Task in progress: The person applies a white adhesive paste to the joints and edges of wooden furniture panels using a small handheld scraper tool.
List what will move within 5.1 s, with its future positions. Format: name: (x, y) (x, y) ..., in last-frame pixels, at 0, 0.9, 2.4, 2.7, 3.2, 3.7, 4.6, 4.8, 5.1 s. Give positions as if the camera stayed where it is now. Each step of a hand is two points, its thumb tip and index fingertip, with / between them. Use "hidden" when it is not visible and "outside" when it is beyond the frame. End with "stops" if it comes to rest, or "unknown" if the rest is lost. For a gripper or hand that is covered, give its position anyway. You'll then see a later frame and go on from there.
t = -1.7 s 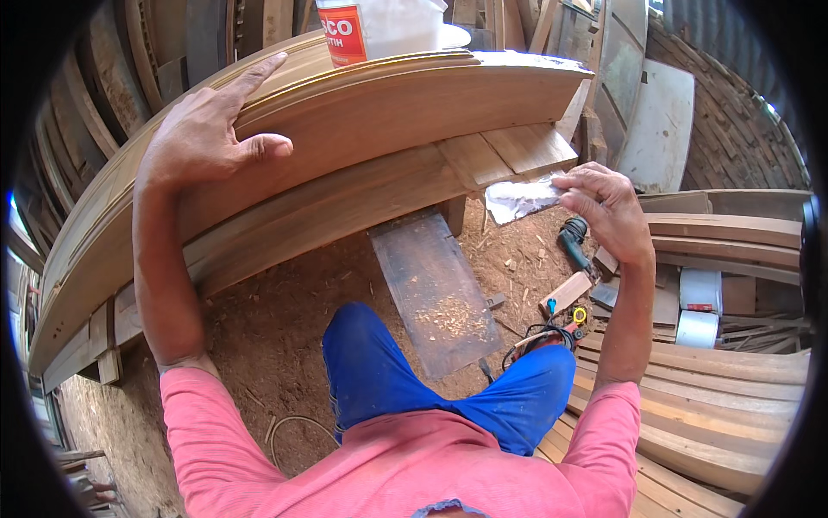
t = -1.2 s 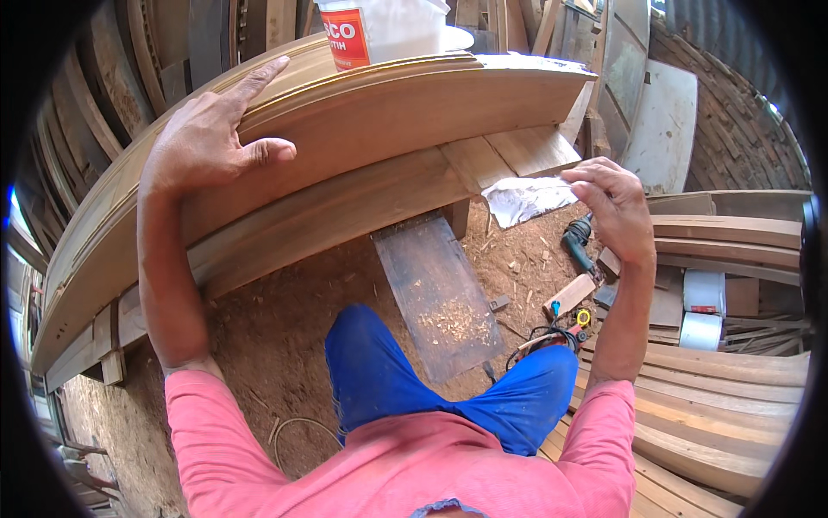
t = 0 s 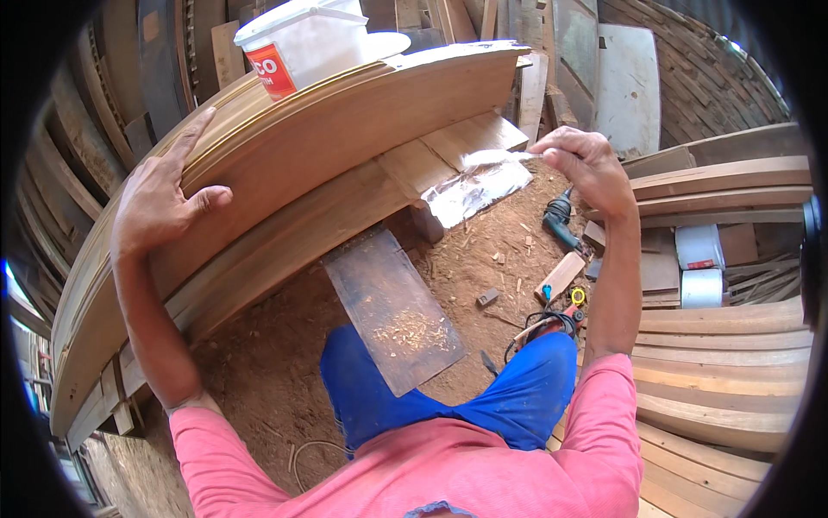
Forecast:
small flat glue scraper: (517, 157) (500, 164) (551, 153) (546, 145) (523, 162) (550, 164) (550, 155) (523, 169) (546, 186)
right hand: (539, 156)/(532, 152) (526, 160)/(520, 157) (563, 153)/(553, 157) (560, 150)/(549, 151) (544, 155)/(538, 151) (568, 170)/(555, 171) (563, 172)/(547, 172) (540, 182)/(531, 176) (566, 197)/(566, 184)

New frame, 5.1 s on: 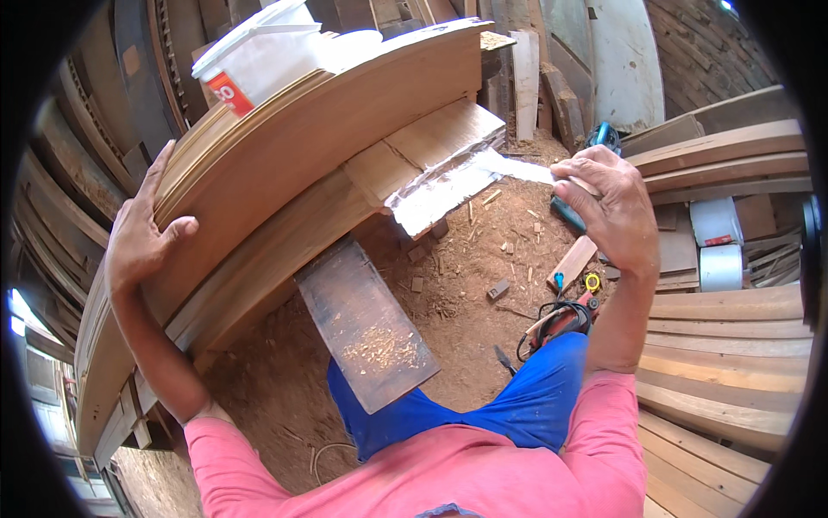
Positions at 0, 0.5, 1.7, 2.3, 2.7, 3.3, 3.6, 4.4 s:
small flat glue scraper: (537, 174) (474, 208) (552, 147) (519, 111) outside outside outside outside
left hand: (199, 224)/(170, 141) (211, 223)/(180, 137) (210, 227)/(178, 138) (220, 221)/(187, 139) (224, 224)/(190, 146) (220, 217)/(196, 147) (225, 213)/(197, 150) (223, 218)/(190, 152)
right hand: (560, 184)/(559, 169) (497, 223)/(497, 204) (574, 165)/(577, 150) (571, 134)/(553, 130) outside outside outside outside

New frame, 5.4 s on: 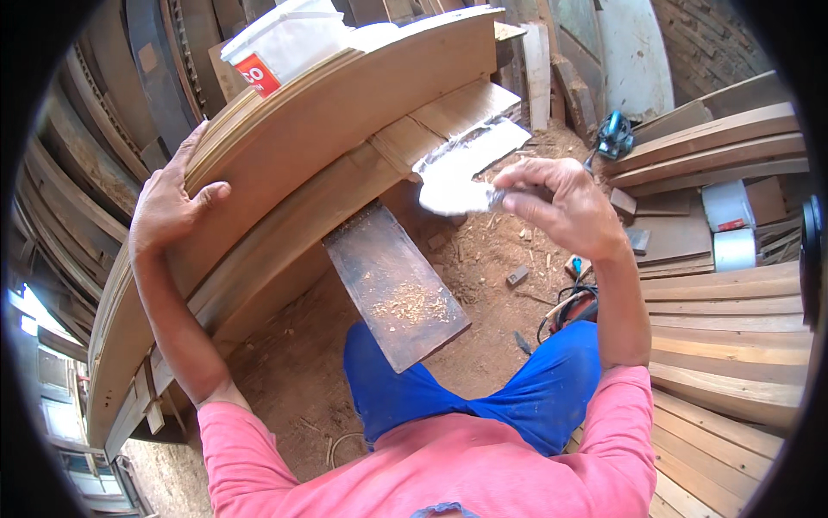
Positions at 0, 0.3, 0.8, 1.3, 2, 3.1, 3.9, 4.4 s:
small flat glue scraper: (489, 197) (517, 219) (538, 171) (527, 151) (520, 159) (473, 174) (522, 158) (516, 158)
left hand: (233, 187)/(203, 123) (204, 189)/(190, 132) (185, 211)/(162, 159) (194, 207)/(167, 172) (196, 205)/(165, 172) (196, 203)/(169, 166) stops
right hand: (514, 200)/(507, 186) (539, 226)/(533, 212) (552, 177)/(551, 171) (546, 167)/(547, 162) (535, 174)/(538, 171) (489, 181)/(498, 179) (534, 173)/(537, 166) (524, 183)/(526, 162)

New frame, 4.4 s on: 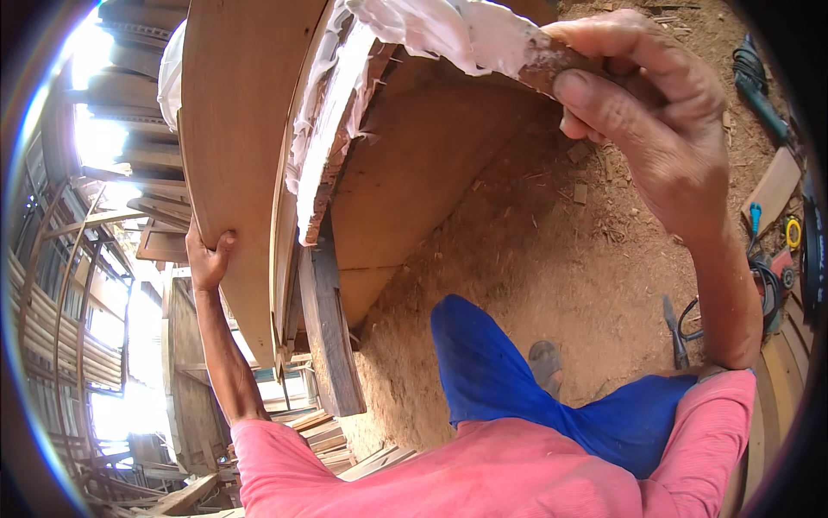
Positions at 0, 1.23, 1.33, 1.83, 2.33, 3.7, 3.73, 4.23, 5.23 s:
small flat glue scraper: (511, 49) (395, 157) (381, 161) (380, 166) hidden (387, 132) (370, 168) (371, 183) (421, 140)
right hand: (564, 103)/(543, 50) (457, 172)/(443, 162) (447, 186)/(438, 176) (436, 168)/(428, 155) outside (441, 168)/(451, 148) (419, 175)/(428, 156) (378, 182)/(378, 166) (432, 153)/(428, 143)

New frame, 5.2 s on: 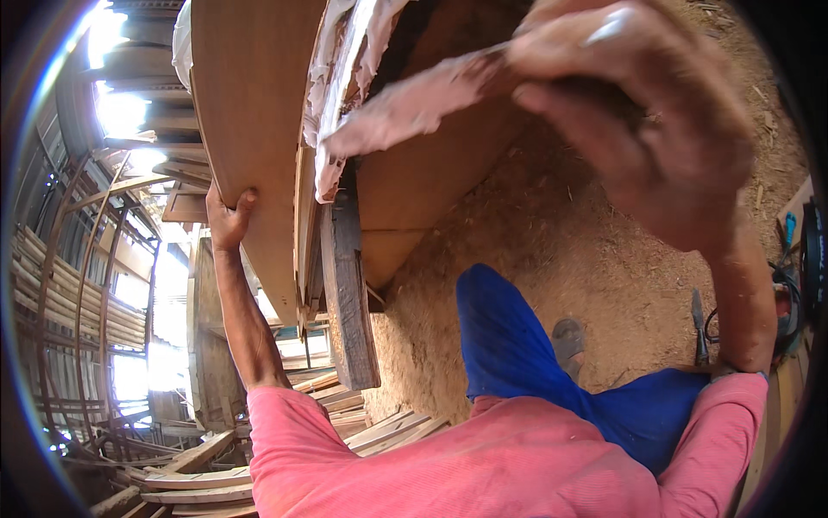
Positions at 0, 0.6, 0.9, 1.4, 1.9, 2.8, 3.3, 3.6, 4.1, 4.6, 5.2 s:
small flat glue scraper: (453, 85) (441, 136) (417, 86) outside outside outside outside outside outside outside outside
right hand: (466, 102)/(460, 88) (509, 134)/(502, 113) (490, 74)/(472, 54) (653, 45)/(650, 18) (556, 94)/(545, 63) (558, 6)/outside unknown

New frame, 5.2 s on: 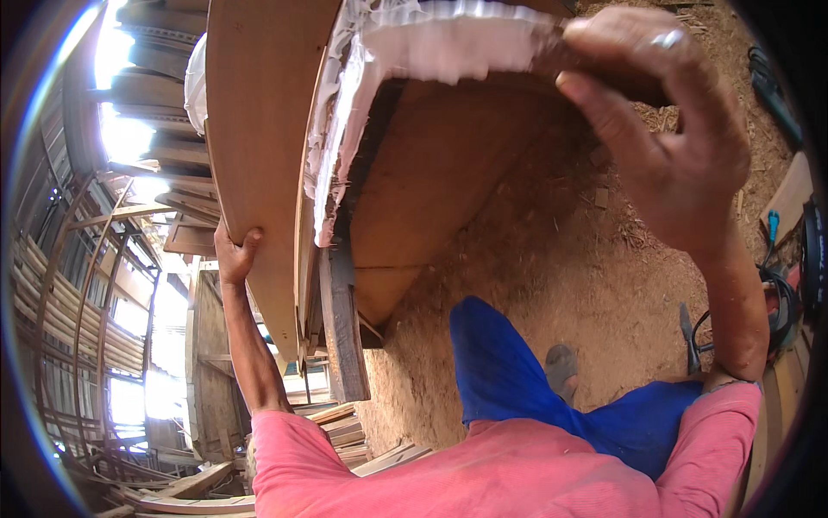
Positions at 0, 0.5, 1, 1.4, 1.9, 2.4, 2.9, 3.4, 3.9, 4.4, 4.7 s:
small flat glue scraper: (498, 41) (464, 78) (467, 55) (467, 36) (422, 28) (430, 59) (392, 168) (398, 88) (396, 151) (478, 72) (510, 45)
right hand: (577, 80)/(576, 34) (543, 100)/(544, 49) (570, 28)/outside outside (531, 42)/(530, 7) (494, 93)/(493, 65) (410, 160)/(404, 148) (441, 112)/(441, 99) (417, 129)/(419, 126) outside (557, 24)/(567, 41)

